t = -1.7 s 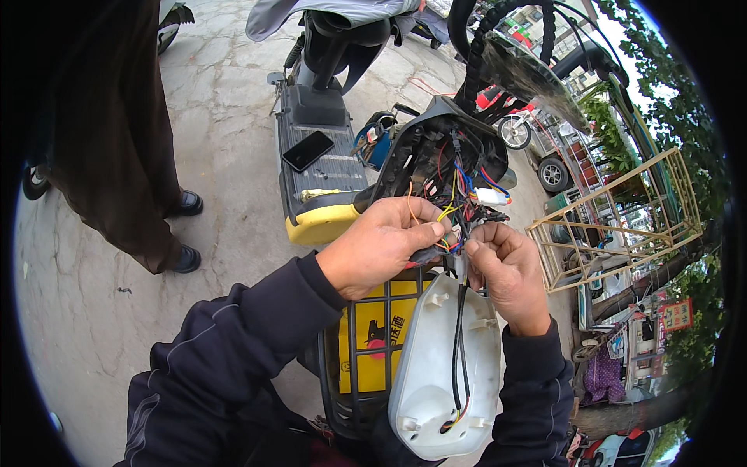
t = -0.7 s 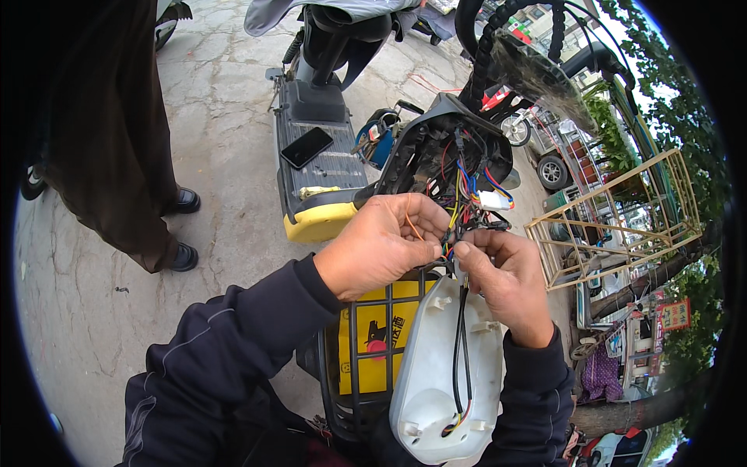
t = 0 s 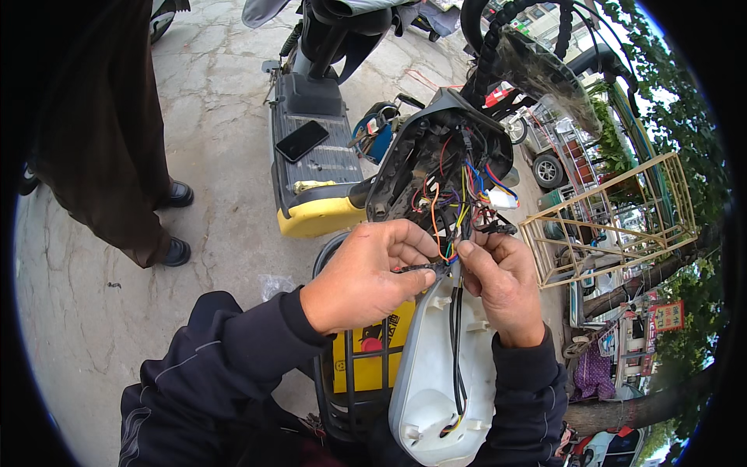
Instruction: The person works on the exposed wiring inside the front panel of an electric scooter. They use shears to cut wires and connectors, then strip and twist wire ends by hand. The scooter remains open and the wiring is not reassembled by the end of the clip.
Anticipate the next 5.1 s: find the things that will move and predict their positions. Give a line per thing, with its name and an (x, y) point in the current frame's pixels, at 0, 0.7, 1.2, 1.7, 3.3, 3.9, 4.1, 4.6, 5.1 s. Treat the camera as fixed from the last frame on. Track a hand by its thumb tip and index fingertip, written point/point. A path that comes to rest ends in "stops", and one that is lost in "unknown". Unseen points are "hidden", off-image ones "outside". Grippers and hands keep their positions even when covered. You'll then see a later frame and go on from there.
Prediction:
multicolored wire bundle with white connectors: (458, 224) (457, 222) (461, 214) (471, 207) (425, 193) (422, 189) (413, 193) (404, 193) (404, 187)
left hand: (432, 279)/(433, 257) (440, 263)/(444, 241) (445, 237)/(452, 228) (455, 197)/(467, 191) (432, 147)/(436, 177) (418, 177)/(403, 174) (405, 211)/(390, 156) (380, 202)/(368, 182) (400, 217)/(382, 206)
right hand: (461, 244)/(455, 259) (463, 239)/(462, 269) (482, 234)/(490, 253) (493, 216)/(491, 192) (407, 262)/(427, 250) (444, 229)/(463, 201) (427, 217)/(431, 202) (430, 202)/(429, 175) (423, 193)/(431, 177)

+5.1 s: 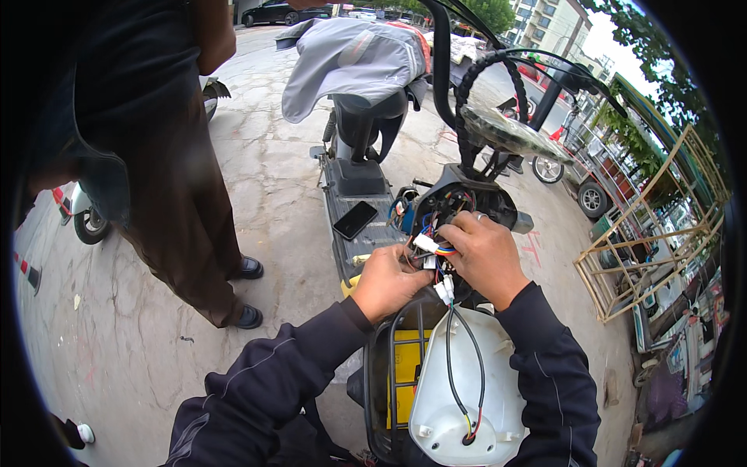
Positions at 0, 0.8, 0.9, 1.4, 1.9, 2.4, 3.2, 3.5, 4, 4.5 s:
multicolored wire bundle with white connectors: (433, 251) (437, 251) (439, 250) (448, 247) (443, 247) (433, 238) (430, 242) (434, 244) (426, 239) (428, 236)
left hand: (433, 276)/(420, 269) (429, 275)/(425, 266) (427, 271)/(426, 264) (433, 247)/(439, 266) (439, 260)/(442, 262) (425, 242)/(431, 255) (413, 234)/(421, 271) (430, 256)/(436, 258) (419, 256)/(429, 255) (421, 255)/(431, 260)
right hand: (448, 253)/(451, 240) (457, 250)/(449, 234) (456, 250)/(449, 233) (465, 248)/(456, 227) (456, 246)/(454, 228) (449, 238)/(448, 223) (449, 245)/(449, 229) (450, 244)/(448, 228) (443, 228)/(445, 218) (442, 226)/(444, 220)

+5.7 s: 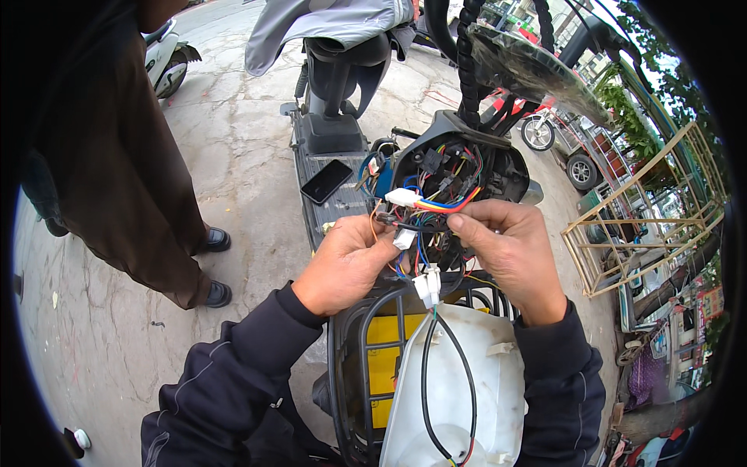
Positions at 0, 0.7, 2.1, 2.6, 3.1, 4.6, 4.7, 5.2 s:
multicolored wire bundle with white connectors: (418, 219) (430, 224) (446, 213) (440, 213) (434, 209) stops
left hand: (405, 235)/(417, 247) (403, 236)/(413, 247) (430, 245)/(432, 238) (432, 250)/(437, 247) (428, 227)/(425, 226) (424, 225)/(429, 215) stops
right hand: (455, 215)/(451, 220) (472, 215)/(460, 237) (464, 213)/(453, 214) (453, 216)/(445, 225) (441, 216)/(440, 220) stops

